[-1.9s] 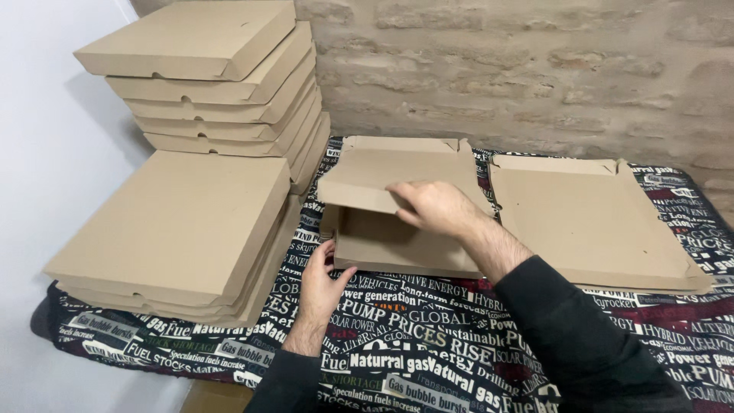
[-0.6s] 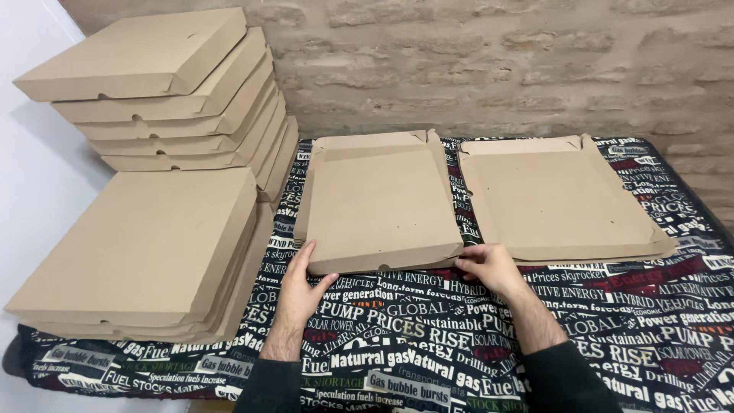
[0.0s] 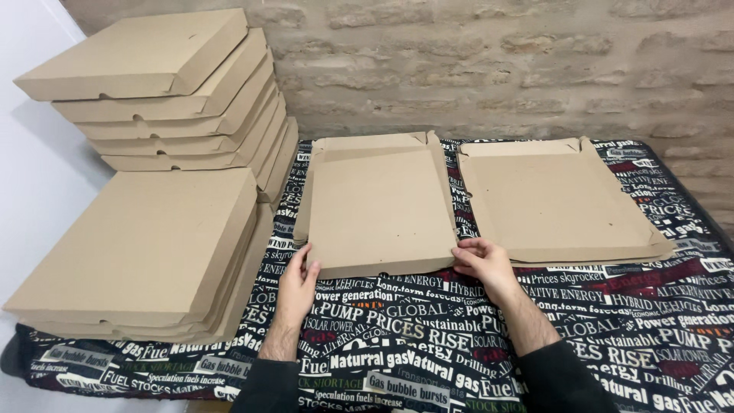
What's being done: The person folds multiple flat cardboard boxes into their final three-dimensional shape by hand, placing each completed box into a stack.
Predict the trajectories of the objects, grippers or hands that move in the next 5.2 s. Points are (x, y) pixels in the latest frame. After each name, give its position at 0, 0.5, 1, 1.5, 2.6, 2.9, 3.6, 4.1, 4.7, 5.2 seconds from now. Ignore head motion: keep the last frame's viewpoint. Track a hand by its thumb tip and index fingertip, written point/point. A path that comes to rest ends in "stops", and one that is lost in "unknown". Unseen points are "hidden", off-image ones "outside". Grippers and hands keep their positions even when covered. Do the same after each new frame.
lidded cardboard pizza box: (381, 209) (386, 218) (382, 209) (335, 230) (123, 232) (117, 233) stops
foldable cardboard box tray: (373, 143) (373, 143) (373, 143) (373, 143) (373, 143) (373, 143) (373, 143) (377, 184) (445, 211) (447, 210)
left hand: (317, 265)/(310, 246) (313, 262)/(306, 249) (378, 257)/(360, 258) (302, 300)/(283, 305) (76, 291)/(79, 298) (56, 326)/(11, 344) (391, 245)/(387, 229) (390, 226)/(384, 226) (478, 278)/(484, 249) (381, 269)/(374, 263)
right hand: (452, 250)/(459, 244) (460, 246)/(464, 242) (453, 247)/(458, 252) (469, 238)/(456, 258) (454, 248)/(450, 261) (451, 249)/(448, 264) (445, 260)/(444, 265) (443, 259)/(443, 263) (488, 235)/(478, 243) (498, 231)/(485, 234)

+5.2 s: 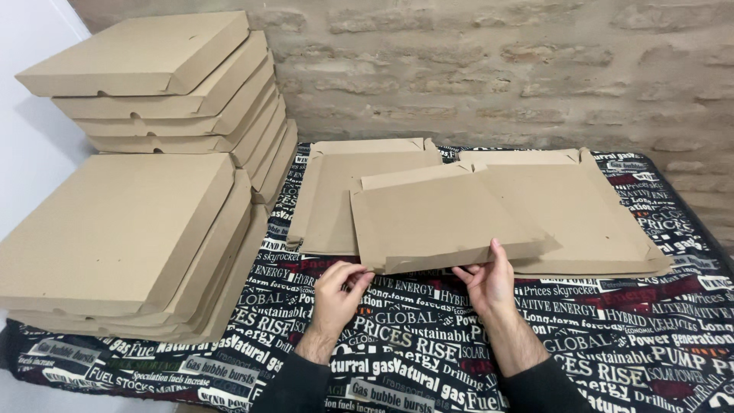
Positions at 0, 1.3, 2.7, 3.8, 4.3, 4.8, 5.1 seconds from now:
foldable cardboard box tray: (442, 218) (432, 214) (442, 225) (427, 215) (421, 235) (445, 207) (441, 208)
left hand: (374, 274)/(367, 268) (361, 273)/(354, 269) (399, 299)/(395, 297) (343, 256)/(337, 243) (299, 252)/(320, 250) (410, 298)/(400, 293) (410, 295)/(400, 295)
right hand: (494, 241)/(481, 243) (550, 251)/(495, 225) (470, 244)/(463, 242) (570, 247)/(499, 208) (505, 241)/(497, 243) (466, 252)/(470, 248) (457, 252)/(461, 246)

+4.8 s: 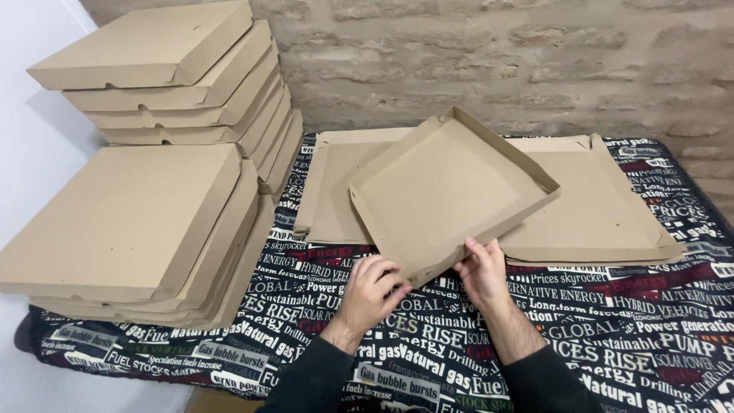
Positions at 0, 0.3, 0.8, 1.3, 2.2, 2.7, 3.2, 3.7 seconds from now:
foldable cardboard box tray: (447, 195) (443, 197) (433, 190) (426, 212) (436, 199) (430, 199) (405, 219) (392, 208)
left hand: (412, 286)/(402, 281) (412, 283)/(402, 283) (371, 257)/(355, 238) (341, 246)/(342, 234) (418, 293)/(410, 275) (414, 287)/(395, 268) (378, 266)/(319, 226) (363, 257)/(323, 229)
right hand: (469, 241)/(473, 237) (460, 241)/(464, 235) (456, 252)/(462, 236) (557, 216)/(489, 210) (456, 238)/(467, 230) (452, 245)/(462, 236) (477, 228)/(482, 229) (477, 230)/(475, 220)

